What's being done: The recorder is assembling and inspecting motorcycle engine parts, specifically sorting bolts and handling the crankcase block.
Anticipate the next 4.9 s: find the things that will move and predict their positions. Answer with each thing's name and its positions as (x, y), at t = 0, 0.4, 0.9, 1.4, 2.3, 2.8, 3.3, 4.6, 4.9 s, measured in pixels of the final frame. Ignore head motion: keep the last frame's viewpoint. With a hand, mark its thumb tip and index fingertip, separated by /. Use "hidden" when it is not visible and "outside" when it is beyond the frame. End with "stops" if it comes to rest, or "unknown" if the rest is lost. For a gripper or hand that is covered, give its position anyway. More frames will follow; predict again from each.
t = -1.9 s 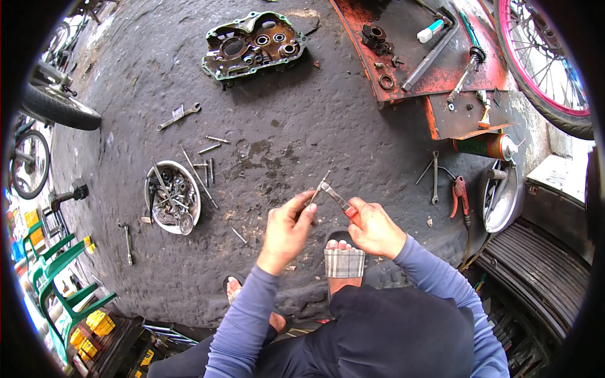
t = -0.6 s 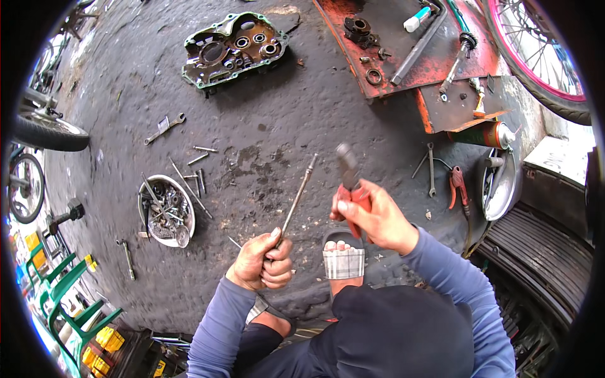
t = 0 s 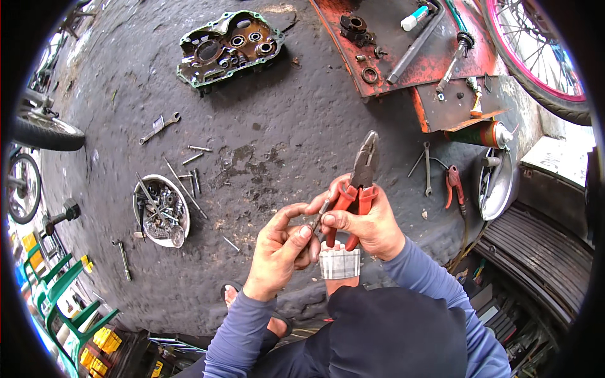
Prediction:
long steel bolt: (318, 219) (302, 250) (303, 228) (303, 225) (293, 214) (302, 218) (305, 220) (361, 165) (361, 165)
red-handled pliers: (357, 187) (353, 203) (345, 241) (345, 239) (342, 236) (342, 238) (342, 237) (358, 215) (348, 208)
left hand: (308, 226)/(314, 208) (295, 226)/(309, 210) (298, 229)/(302, 207) (297, 228)/(302, 207) (291, 218)/(290, 212) (298, 221)/(294, 219) (300, 223)/(298, 221) (358, 252)/(333, 215) (348, 238)/(333, 218)
right hand: (329, 215)/(334, 196) (341, 219)/(337, 202) (346, 250)/(346, 233) (346, 247)/(350, 234) (339, 244)/(337, 222) (341, 246)/(340, 228) (341, 242)/(341, 229) (338, 210)/(337, 222) (342, 202)/(341, 224)

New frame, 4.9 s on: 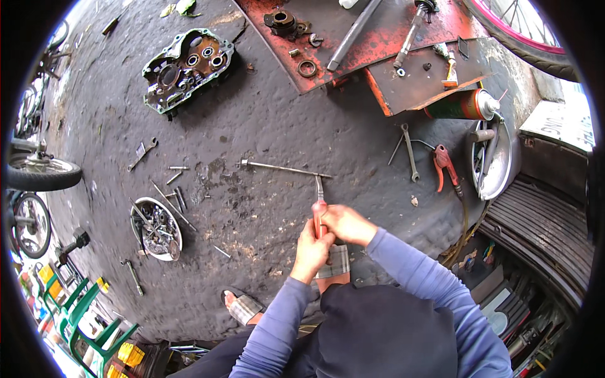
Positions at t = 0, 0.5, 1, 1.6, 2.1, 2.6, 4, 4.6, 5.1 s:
long steel bolt: (286, 169) (286, 169) (282, 167) (283, 177) (283, 179) (261, 195) (270, 194) (303, 215) (325, 215)
red-handled pliers: (320, 208) (314, 207) (299, 208) (276, 225) (230, 231) (230, 231) (273, 238) (354, 226) (371, 219)
thin metal pick rod: (395, 150) (395, 146) (323, 167) (317, 189) (309, 196) (305, 196) hidden (296, 224) hidden
left hand: (333, 235)/(318, 216) (328, 229)/(322, 228) (307, 233)/(309, 221) (271, 247)/(267, 231) (292, 187)/(295, 181) (297, 199)/(299, 189) (265, 194)/(260, 184) (296, 224)/(289, 222) (314, 204)/(309, 200)
right hand: (321, 200)/(326, 221) (395, 155)/(401, 154) (331, 170)/(333, 162) (326, 193)/(329, 191) (322, 197)/(327, 198) (317, 196)/(319, 194) (267, 249)/(268, 240) (365, 224)/(371, 225) (371, 225)/(372, 218)

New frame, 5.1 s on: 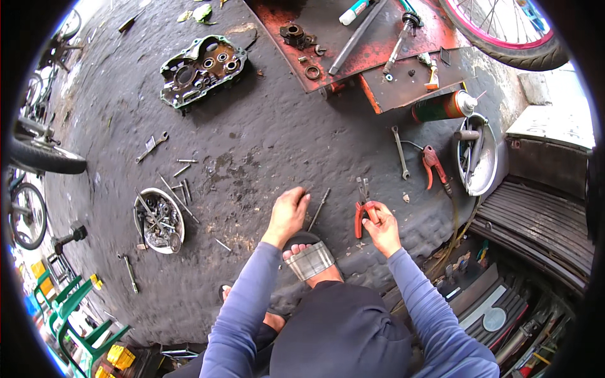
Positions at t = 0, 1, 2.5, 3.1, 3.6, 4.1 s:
red-handled pliers: (365, 206) (364, 192) (354, 218) (342, 210) (325, 193) (348, 216)
left hand: (312, 199)/(307, 196) (323, 201)/(320, 199) stops
right hand: (365, 220)/(366, 214) (360, 207)/(368, 209) (357, 234)/(361, 224) (351, 224)/(352, 208) (343, 206)/(340, 184) (359, 227)/(359, 217)

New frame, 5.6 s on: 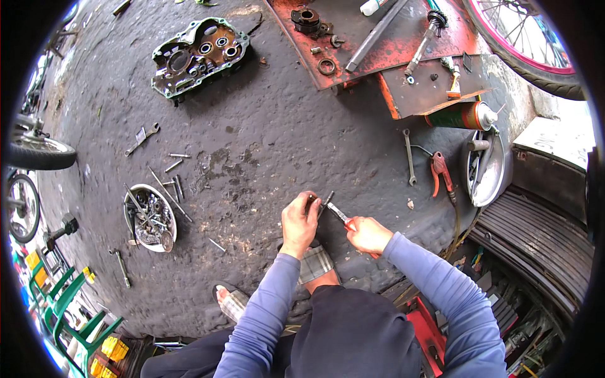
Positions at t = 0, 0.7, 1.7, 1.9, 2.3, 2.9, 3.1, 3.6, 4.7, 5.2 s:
red-handled pliers: (348, 222) (349, 223) (348, 220) (341, 217) (332, 214) (348, 218) (361, 209) (364, 211) (366, 210) (368, 202)
thin metal pick rod: hidden hidden hidden hidden hidden (311, 201) (297, 200) (313, 205) (311, 201) (314, 205)
left hand: (318, 200)/(315, 196) (324, 208)/(321, 205) (322, 208)/(321, 206) (320, 208)/(316, 208) (322, 212)/(320, 209) (298, 191)/(299, 198) (290, 198)/(291, 202) (309, 201)/(305, 202) (310, 190)/(307, 197) (318, 201)/(316, 201)
right hand: (352, 231)/(351, 230) (353, 232)/(355, 236) (351, 231)/(353, 228) (347, 229)/(348, 224) (336, 233)/(337, 230) (354, 224)/(357, 217) (365, 221)/(369, 211) (362, 219)/(371, 198) (372, 217)/(374, 201) (367, 214)/(373, 198)

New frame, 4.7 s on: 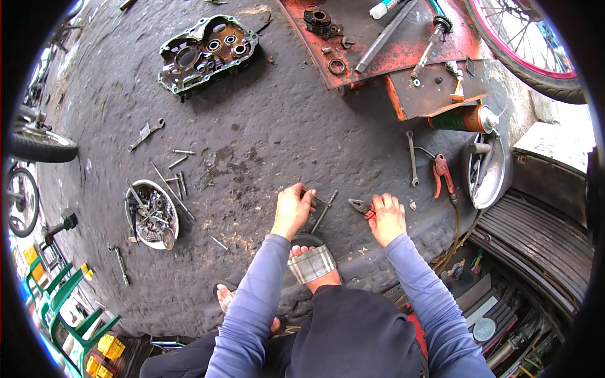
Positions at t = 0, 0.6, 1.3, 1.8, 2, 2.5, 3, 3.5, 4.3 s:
long steel bolt: (323, 213) (323, 213) (323, 213) (323, 213) (323, 213) (323, 213) (323, 213) (323, 213) (301, 212)
red-handled pliers: (369, 211) (371, 203) (337, 211) (367, 211) (380, 206) (368, 206) (354, 230) (383, 200) (383, 200)
thin metal pick rod: (318, 198) (323, 202) hidden hidden hidden hidden hidden (285, 168) (285, 168)
left hand: (313, 190)/(310, 197) (321, 200)/(319, 201) (331, 213)/(330, 210) (327, 206)/(326, 202) (322, 204)/(319, 200) (327, 207)/(325, 204) (330, 213)/(331, 210) (314, 202)/(307, 192) (286, 187)/(288, 176)
right hand: (374, 218)/(376, 202) (370, 214)/(376, 199) (346, 220)/(342, 189) (367, 227)/(369, 197) (376, 223)/(382, 196) (367, 222)/(371, 193) (356, 241)/(354, 208) (362, 212)/(368, 204) (299, 205)/(292, 214)

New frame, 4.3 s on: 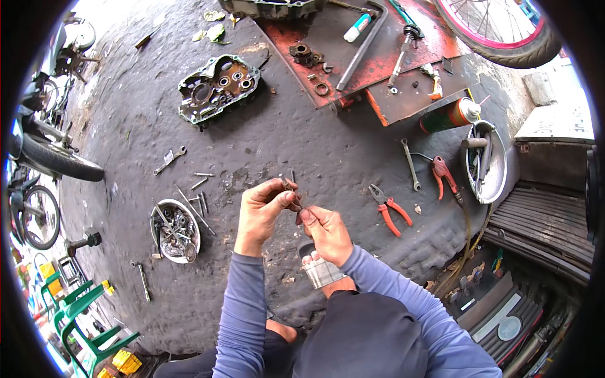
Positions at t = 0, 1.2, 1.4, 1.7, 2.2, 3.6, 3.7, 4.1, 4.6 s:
long steel bolt: (294, 198) (188, 229) (169, 243) (182, 238) (209, 226) (283, 215) (280, 213) (295, 204) (306, 202)
shiny combination wrench: (170, 161) (170, 161) (170, 161) (170, 161) (170, 161) (321, 233) (315, 236) (321, 234) (327, 239)
left hand: (292, 194)/(293, 185) (176, 214)/(180, 210) (159, 222)/(166, 215) (198, 231)/(205, 231) (222, 232)/(230, 233) (287, 206)/(299, 198) (285, 208)/(296, 199) (301, 206)/(301, 211) (315, 206)/(312, 209)
right hand: (304, 210)/(300, 221) (266, 221)/(265, 221) (211, 249)/(211, 250) (240, 250)/(237, 246) (214, 167)/(204, 159) (310, 223)/(297, 215) (307, 227)/(294, 217) (318, 237)/(315, 211) (412, 177)/(416, 171)

